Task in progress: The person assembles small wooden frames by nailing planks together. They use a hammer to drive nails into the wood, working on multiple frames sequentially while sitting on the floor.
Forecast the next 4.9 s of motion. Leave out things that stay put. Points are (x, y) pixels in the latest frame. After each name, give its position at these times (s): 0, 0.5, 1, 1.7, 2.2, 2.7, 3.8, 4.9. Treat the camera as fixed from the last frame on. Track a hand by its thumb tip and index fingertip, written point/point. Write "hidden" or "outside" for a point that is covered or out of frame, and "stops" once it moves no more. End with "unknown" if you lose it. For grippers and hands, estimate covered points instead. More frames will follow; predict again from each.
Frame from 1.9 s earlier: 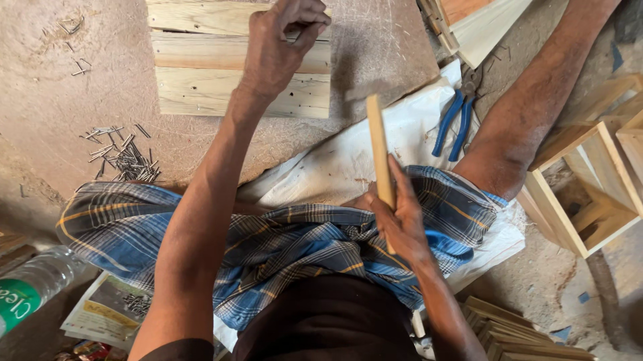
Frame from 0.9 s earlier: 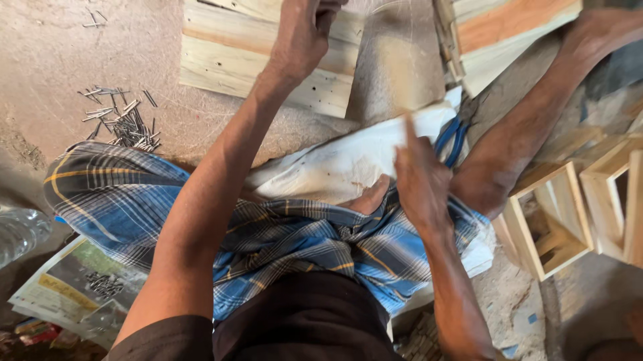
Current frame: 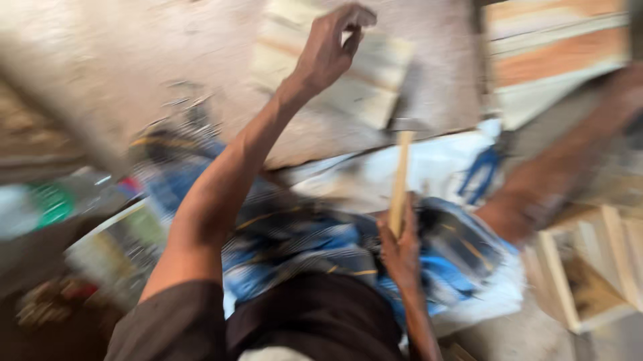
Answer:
wooden-handled hammer: (401, 175) (397, 177) (399, 181) (402, 178) (400, 181) (410, 187) (535, 239) (438, 133)
wooden box with pale plank bottom: (334, 62) (334, 62) (334, 62) (334, 62) (334, 62) (334, 62) (327, 73) (309, 87)
left hand: (345, 38)/(360, 25) (196, 81)/(193, 91) (221, 91)/(214, 93) (220, 87)/(219, 90) (240, 73)/(238, 76) (413, 72)/(417, 63) (379, 58)/(392, 41) (346, 67)/(361, 29)
right hand: (383, 223)/(411, 195) (372, 224)/(401, 200) (376, 222)/(405, 200) (377, 220)/(406, 196) (378, 224)/(403, 200) (397, 217)/(416, 186) (442, 203)/(451, 208) (425, 183)/(442, 156)

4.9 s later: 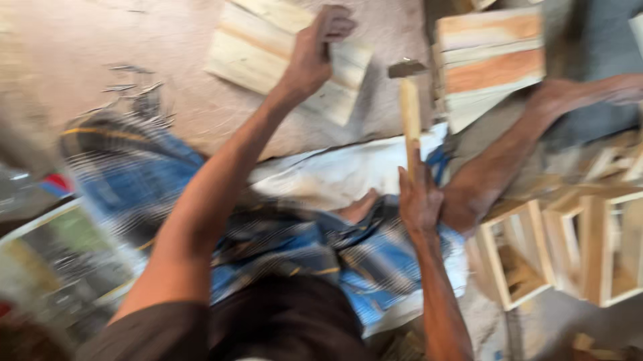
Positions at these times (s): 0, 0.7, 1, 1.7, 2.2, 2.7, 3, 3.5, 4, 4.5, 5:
wooden-handled hammer: (411, 120) (396, 166) (390, 161) (393, 175) (405, 154) (406, 133) (441, 142) (506, 157) (512, 155) (398, 141) (395, 174)
wooden box with pale plank bottom: (289, 58) (334, 45) (334, 45) (334, 45) (324, 61) (315, 56) (307, 56) (305, 57) (317, 50) (318, 43) (334, 24)
left hand: (326, 44)/(346, 4) (187, 47)/(181, 53) (179, 62)/(175, 66) (377, 79)/(382, 76) (375, 83)/(381, 72) (370, 82)/(369, 76) (365, 84)/(361, 73) (340, 75)/(351, 62) (345, 71)/(350, 48) (338, 71)/(351, 34) (337, 78)/(372, 20)
right hand: (395, 169)/(413, 144) (371, 199)/(388, 183) (368, 197)/(387, 181) (375, 207)/(390, 185) (380, 186)/(416, 157) (395, 184)/(415, 153) (400, 187)/(429, 170) (419, 188)/(443, 172) (440, 186)/(483, 187) (388, 178)/(399, 174) (377, 202)/(405, 176)

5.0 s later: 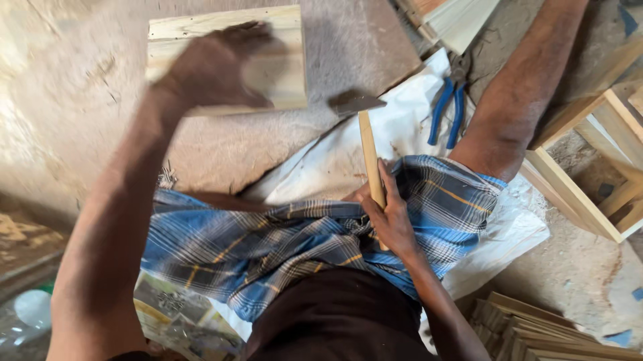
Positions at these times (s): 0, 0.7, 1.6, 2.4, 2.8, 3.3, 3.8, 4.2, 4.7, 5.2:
wooden-handled hammer: (371, 160) (379, 159) (373, 161) (362, 164) (363, 162) (366, 150) (371, 159) (372, 181) (370, 187) (370, 187)
wooden box with pale plank bottom: (227, 62) (266, 12) (261, 41) (237, 24) (219, 32) hidden hidden hidden hidden hidden
left hand: (266, 102)/(270, 33) (228, 10)/outside (206, 26)/outside (261, 102)/(268, 83) (255, 122)/(253, 102) unknown
right hand: (365, 195)/(382, 158) (363, 203)/(382, 165) (350, 201)/(367, 162) (342, 195)/(354, 162) (449, 60)/(508, 24) outside outside outside outside outside

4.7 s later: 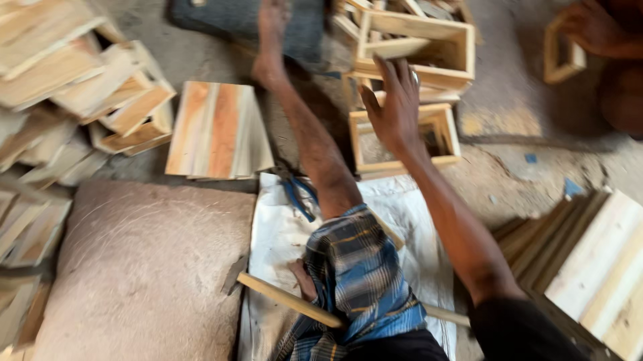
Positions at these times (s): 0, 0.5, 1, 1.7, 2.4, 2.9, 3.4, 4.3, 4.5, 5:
wooden-handled hammer: (281, 296) (281, 296) (281, 296) (267, 300) (225, 228) (107, 340) (261, 280) (298, 290) stops
rectangular wooden frame: (416, 50) (417, 67) (215, 269) (169, 273) (154, 289) (171, 261) (158, 268) (173, 275) stops
bunch of orange-streaked planks: (204, 130) (204, 130) (204, 130) (204, 130) (204, 130) (204, 130) (204, 130) (217, 105) (209, 124) (165, 263)
right hand: (363, 88)/(377, 60) (408, 105)/(408, 91) (272, 257)/(251, 257) (279, 324)/(248, 294) (246, 273)/(229, 251) (158, 360)/(118, 358) (274, 347)/(262, 303) (247, 149)/(231, 129) (243, 167)/(228, 149) (197, 312)/(185, 310)

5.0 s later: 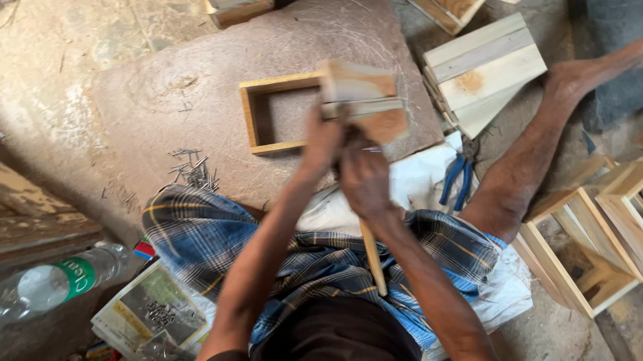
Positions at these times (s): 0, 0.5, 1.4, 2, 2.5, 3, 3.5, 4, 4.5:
wooden-handled hammer: (369, 241) (369, 241) (369, 241) (369, 241) (369, 241) (369, 241) (369, 241) (365, 215) (371, 157)
rectangular wooden frame: (296, 112) (296, 112) (297, 110) (301, 99) (299, 102) (293, 123) (290, 130) (287, 131) (283, 131)
bunch of orange-streaked planks: (364, 102) (289, 99) (284, 102) (284, 94) (288, 97) (288, 113) (288, 123) (282, 125) (277, 127)
left hand: (347, 107)/(340, 100) (250, 129)/(214, 98) (241, 147)/(232, 139) (227, 150)/(227, 142) (174, 155)/(168, 145) (220, 125)/(219, 122) (323, 121)/(316, 113) unknown
right hand: (343, 155)/(343, 145) (344, 138)/(350, 108) (342, 126)/(337, 106) (341, 125)/(340, 111) (342, 127)/(342, 111) (345, 126)/(346, 113) (347, 122)/(347, 107) (347, 222)/(357, 191) (367, 185)/(374, 151)

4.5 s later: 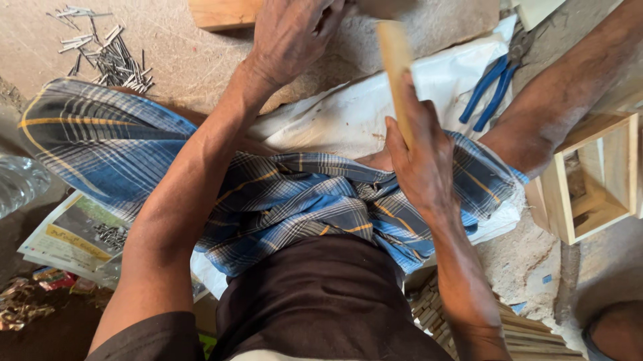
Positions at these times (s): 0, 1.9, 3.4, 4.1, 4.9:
wooden-handled hammer: (399, 75) (375, 172) (354, 130) (371, 133) (370, 128)
rectangular wooden frame: (276, 12) outside (285, 9) (285, 9) (279, 24)
bunch of orange-streaked planks: (271, 8) outside (285, 5) (285, 5) (279, 20)
left hand: (339, 12)/(337, 1) outside outside outside outside
right hand: (393, 124)/(419, 79) (354, 38)/(360, 29) (346, 160)/(371, 125) (361, 166)/(381, 128) (361, 168)/(369, 135)

